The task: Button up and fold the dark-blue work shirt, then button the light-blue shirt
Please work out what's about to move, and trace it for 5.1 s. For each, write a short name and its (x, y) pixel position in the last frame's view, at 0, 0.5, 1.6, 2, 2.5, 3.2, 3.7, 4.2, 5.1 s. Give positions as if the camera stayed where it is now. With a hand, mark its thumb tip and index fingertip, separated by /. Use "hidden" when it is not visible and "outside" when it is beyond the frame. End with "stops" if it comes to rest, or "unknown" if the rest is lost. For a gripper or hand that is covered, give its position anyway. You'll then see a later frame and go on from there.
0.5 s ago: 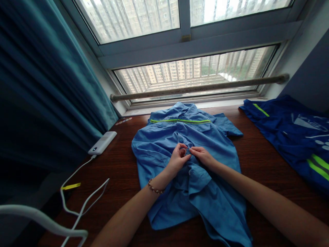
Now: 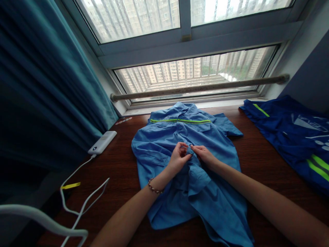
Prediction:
light-blue work shirt: (189, 163) (187, 152) (189, 154) (188, 148) stops
left hand: (194, 155)/(188, 148) (184, 147)/(177, 143) (187, 148)/(188, 135) (194, 166)/(194, 162) (193, 160)/(190, 159) (195, 157)/(192, 155) (197, 158)/(193, 159) (193, 155)/(188, 155) (192, 158)/(185, 155)
right hand: (191, 146)/(193, 155) (180, 172)/(187, 172) (201, 145)/(199, 144) (203, 149)/(203, 145) (195, 157)/(192, 159) (196, 155)/(194, 156) (194, 160)/(198, 162) (193, 161)/(194, 154) (194, 157)/(195, 155)

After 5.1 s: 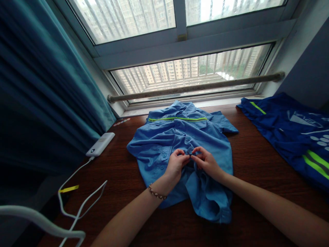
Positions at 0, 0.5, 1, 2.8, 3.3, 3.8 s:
light-blue work shirt: (186, 148) (187, 147) (188, 148) (192, 166) (194, 165) (195, 165)
left hand: (190, 157)/(183, 154) (193, 155)/(184, 154) (194, 157)/(189, 152) (95, 241)/(92, 237) unknown
right hand: (192, 157)/(193, 154) (194, 153)/(195, 156) (194, 151)/(199, 159) unknown

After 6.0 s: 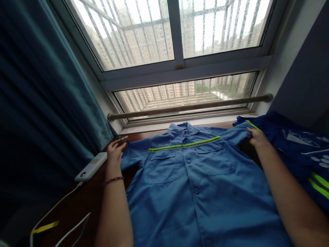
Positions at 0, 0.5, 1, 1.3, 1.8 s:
right hand: (246, 128)/(245, 126) (226, 125)/(220, 128) (206, 145)/(206, 139) stops

